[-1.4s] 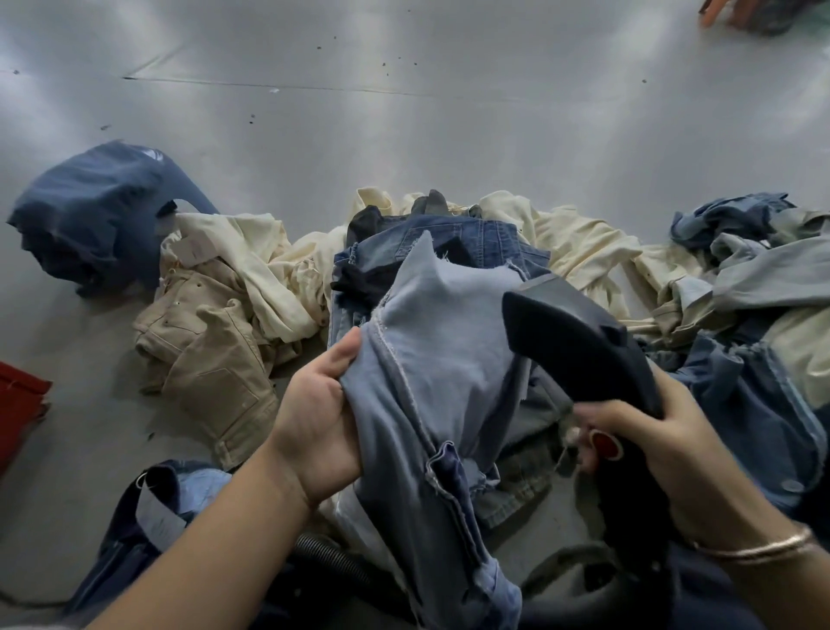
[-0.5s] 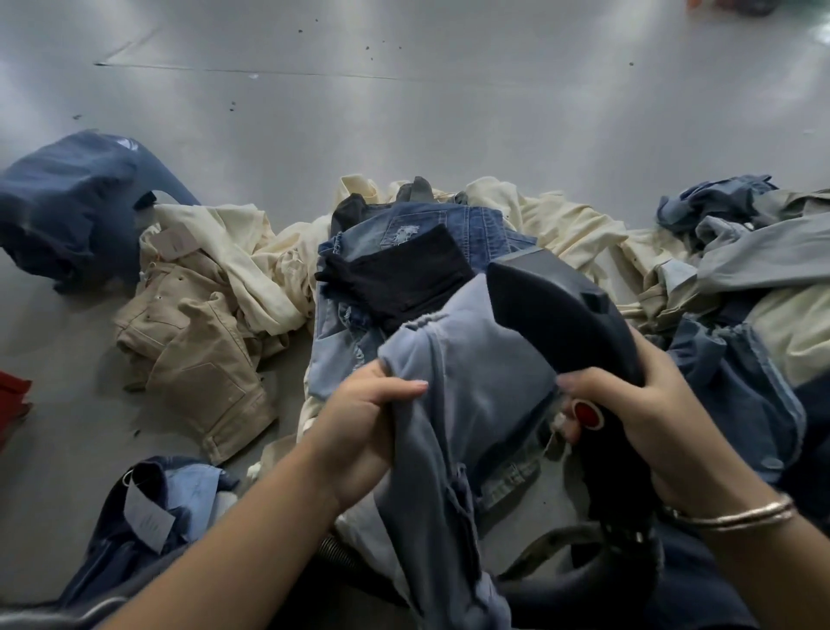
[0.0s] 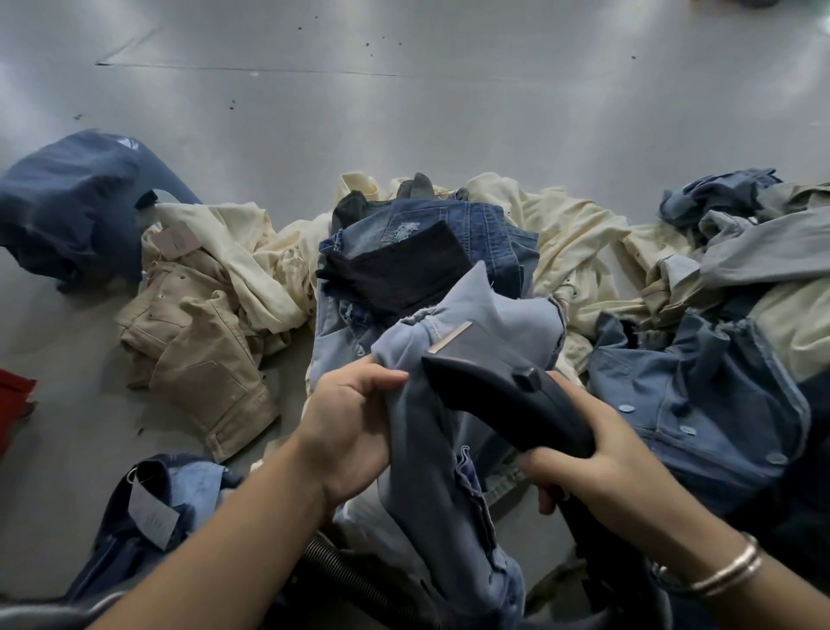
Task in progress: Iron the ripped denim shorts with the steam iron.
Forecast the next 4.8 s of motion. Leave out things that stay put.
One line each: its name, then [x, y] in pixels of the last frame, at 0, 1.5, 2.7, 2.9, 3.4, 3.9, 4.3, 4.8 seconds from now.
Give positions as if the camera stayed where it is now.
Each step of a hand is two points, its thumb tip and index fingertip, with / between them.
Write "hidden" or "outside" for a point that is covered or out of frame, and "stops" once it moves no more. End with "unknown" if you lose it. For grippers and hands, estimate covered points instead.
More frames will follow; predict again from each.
black handheld steam iron with hose: [521, 403] [593, 337] [595, 346] [547, 375] [545, 399] [580, 287] [571, 271] [717, 234]
light blue denim shorts: [441, 429] [478, 443] [469, 409] [449, 430] [446, 447] [482, 428] [483, 417] [444, 275]
left hand: [414, 388]/[449, 362] [421, 357]/[493, 395] [431, 357]/[455, 336] [434, 363]/[470, 348] [451, 395]/[471, 367] [478, 421]/[508, 390] [438, 368]/[524, 394] [492, 300]/[491, 289]
right hand: [522, 464]/[500, 411] [551, 362]/[567, 340] [580, 425]/[574, 372] [536, 427]/[524, 383] [550, 473]/[515, 400] [539, 343]/[553, 305] [544, 328]/[554, 282] [606, 335]/[619, 282]

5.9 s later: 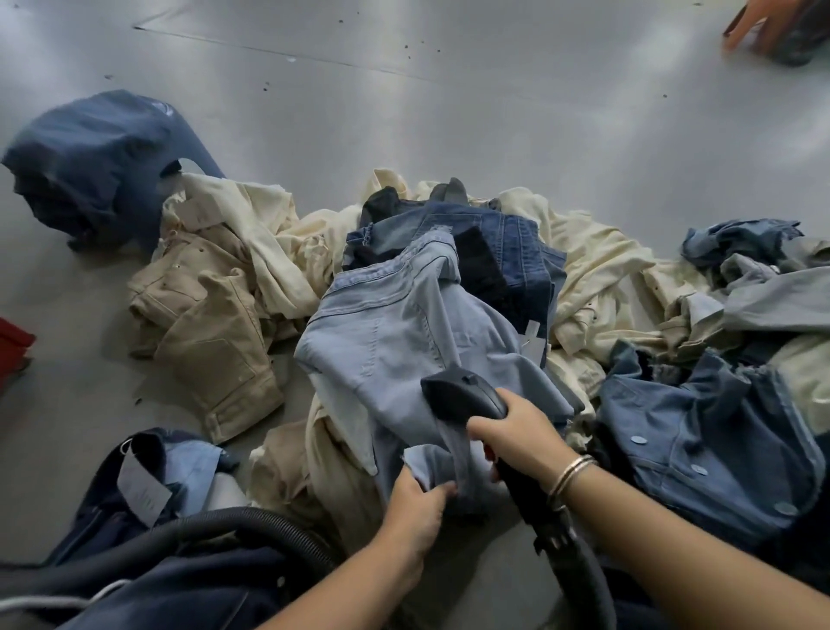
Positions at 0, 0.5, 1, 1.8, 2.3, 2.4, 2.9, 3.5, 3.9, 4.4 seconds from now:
black handheld steam iron with hose: [477, 409] [539, 276] [488, 441] [555, 232] [429, 409] [427, 396] [451, 303] [469, 360] [569, 267] [540, 358]
light blue denim shorts: [421, 351] [420, 367] [416, 361] [425, 370] [425, 357] [418, 356] [415, 379] [423, 381] [424, 369] [446, 343]
left hand: [457, 487]/[451, 458] [461, 497]/[447, 465] [454, 487]/[443, 454] [474, 490]/[472, 487] [384, 404]/[387, 401] [382, 399]/[383, 401] [391, 398]/[382, 399] [428, 390]/[405, 359] [412, 412]/[341, 409] [504, 401]/[500, 398]
right hand: [469, 429]/[473, 419] [518, 286]/[526, 286] [486, 475]/[490, 462] [536, 250]/[544, 249] [423, 428]/[428, 414] [417, 409]/[428, 403] [441, 315]/[448, 313] [461, 379]/[467, 372] [543, 284]/[551, 280] [517, 402]/[526, 391]

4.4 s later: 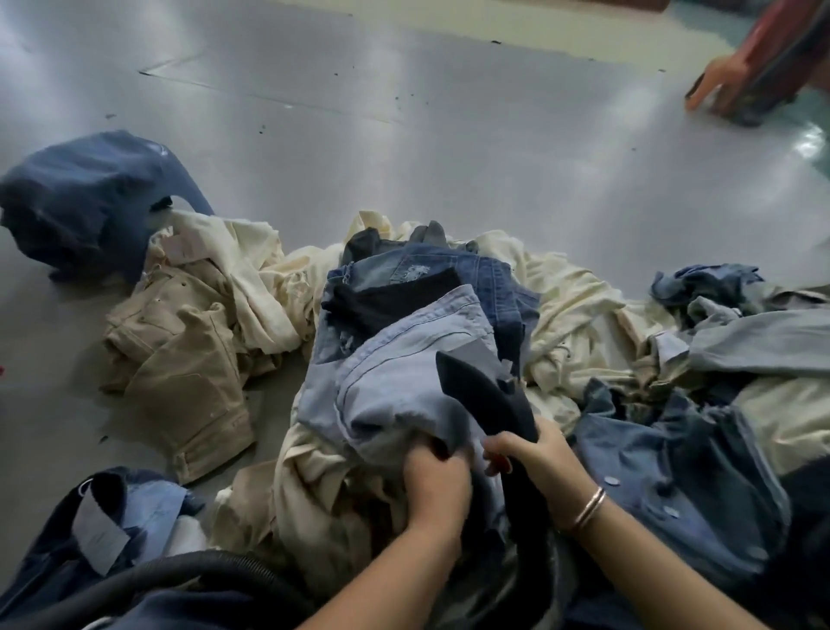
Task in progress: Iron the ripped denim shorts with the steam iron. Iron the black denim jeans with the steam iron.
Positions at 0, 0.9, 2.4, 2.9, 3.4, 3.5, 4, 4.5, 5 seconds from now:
black handheld steam iron with hose: [499, 400] [539, 376] [586, 428] [567, 434] [605, 408] [644, 399] [592, 394] [567, 431] [611, 421]
light blue denim shorts: [412, 383] [764, 437] stops
black denim shorts with tag: [386, 301] [416, 322] [425, 410] [431, 410] [420, 290] [442, 189] [454, 367] [452, 374] [447, 376]
left hand: [468, 442]/[465, 439] [440, 385]/[425, 360] [352, 402]/[354, 409] [394, 364]/[400, 366] [430, 224]/[439, 207] [477, 156]/[490, 135] [451, 449]/[439, 448] [427, 428]/[448, 410] [458, 432]/[456, 430]
right hand: [477, 444]/[487, 433] [519, 401]/[527, 407] [556, 455]/[565, 461] [538, 467]/[547, 466] [570, 436]/[588, 446] [601, 423]/[611, 433] [563, 423]/[579, 428] [543, 459]/[552, 465] [576, 447]/[593, 453]

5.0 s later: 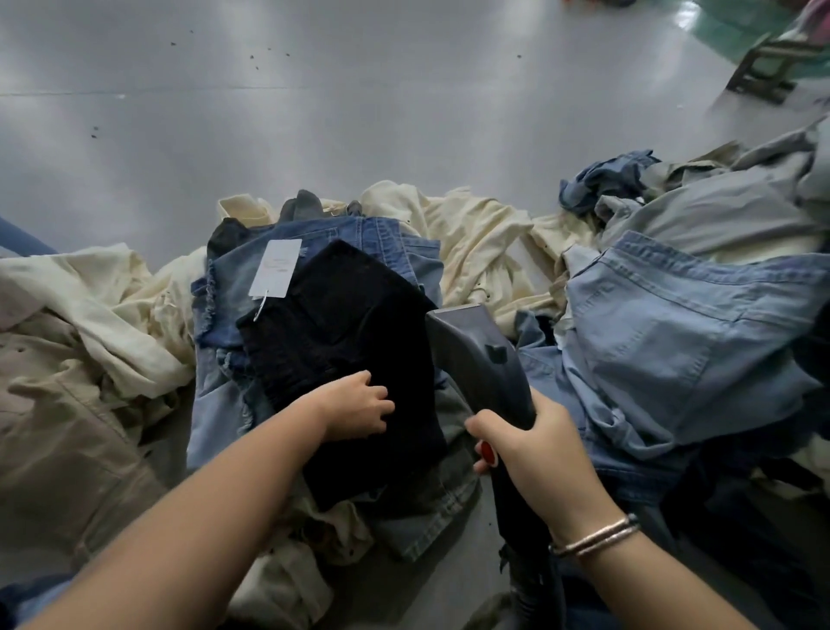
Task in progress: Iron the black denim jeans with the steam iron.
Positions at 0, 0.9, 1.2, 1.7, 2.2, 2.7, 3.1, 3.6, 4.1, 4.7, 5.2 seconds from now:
black handheld steam iron with hose: [495, 379] [436, 394] [419, 408] [383, 404] [407, 357] [426, 347] [431, 336] [318, 477] [350, 457] [466, 342] [423, 345]
black denim shorts with tag: [350, 364] [329, 401] [333, 408] [319, 422] [305, 423] [344, 435] [315, 421] [212, 435] [246, 520] [255, 437] [265, 376]
left hand: [376, 420]/[377, 418] [276, 475]/[270, 477] [259, 405]/[273, 373] [287, 370]/[294, 371] [276, 320]/[282, 336] [279, 378]/[335, 372] [210, 372]/[252, 364] [156, 358]/[210, 343] [224, 407]/[267, 403] [168, 405]/[159, 431] [270, 448]/[281, 461]
right hand: [466, 420]/[480, 425] [413, 432]/[421, 422] [401, 454]/[411, 452] [363, 453]/[374, 443] [372, 405]/[389, 399] [393, 392]/[402, 374] [402, 372]/[407, 359] [294, 629]/[287, 516] [342, 567]/[345, 535] [427, 398]/[404, 387] [398, 398]/[400, 389]

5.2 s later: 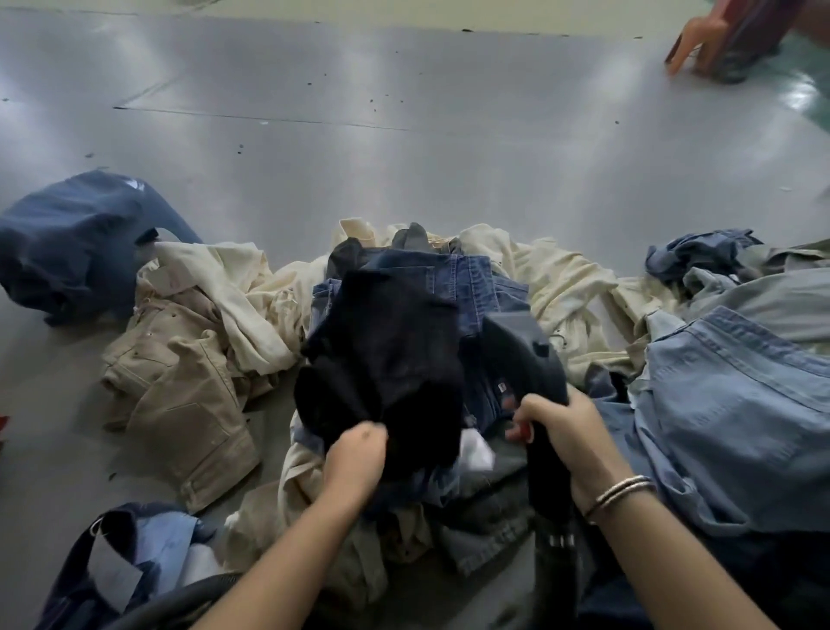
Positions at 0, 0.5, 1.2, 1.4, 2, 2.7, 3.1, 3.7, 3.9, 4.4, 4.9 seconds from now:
black handheld steam iron with hose: [537, 373] [521, 393] [472, 399] [536, 382] [591, 377] [649, 361] [611, 387] [579, 387] [564, 394] [569, 383] [583, 353]
black denim shorts with tag: [385, 374] [382, 401] [413, 455] [422, 463] [411, 387] [472, 316] [396, 393] [400, 419] [404, 429] [407, 448] [475, 473]
left hand: [380, 434]/[385, 448] [394, 355]/[362, 338] [411, 386]/[419, 391] [388, 403]/[396, 399] [328, 302]/[309, 295] [429, 251]/[459, 263] [343, 403]/[326, 335] [374, 419]/[413, 416] [373, 458]/[421, 428] [455, 342]/[437, 363] [479, 355]/[471, 387]
right hand: [510, 412]/[510, 406] [502, 442]/[511, 433] [467, 458]/[465, 439] [508, 425]/[522, 426] [556, 416]/[571, 416] [600, 411]/[611, 412] [566, 431]/[586, 428] [553, 445]/[550, 425] [533, 442]/[543, 433] [527, 415]/[543, 398] [542, 399]/[555, 370]

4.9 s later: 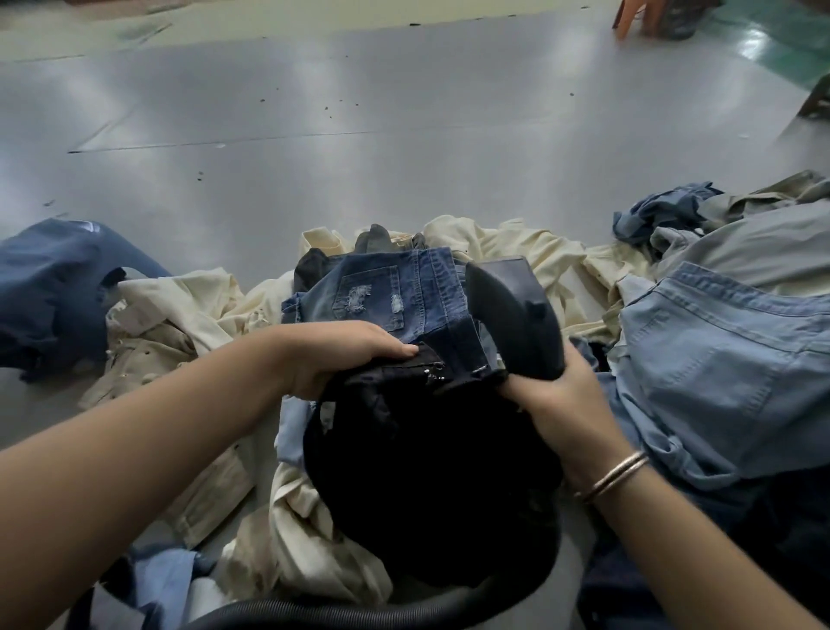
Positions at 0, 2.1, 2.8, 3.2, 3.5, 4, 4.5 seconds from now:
black handheld steam iron with hose: [525, 331] [544, 314] [509, 341] [506, 341] [523, 354] [456, 412] [463, 415]
black denim shorts with tag: [428, 468] [413, 462] [435, 473] [420, 468] [323, 421] [388, 463] [379, 471]
left hand: [426, 348]/[424, 381] [275, 374]/[280, 364] [401, 377]/[451, 405] [380, 391]/[441, 381] [312, 365]/[362, 342] [351, 379]/[410, 369] [365, 392]/[425, 391]
right hand: [493, 383]/[500, 352] [508, 380]/[512, 369] [485, 425]/[487, 398] [483, 418]/[487, 390] [475, 395]/[500, 383] [462, 378]/[457, 461] [468, 378]/[464, 461]

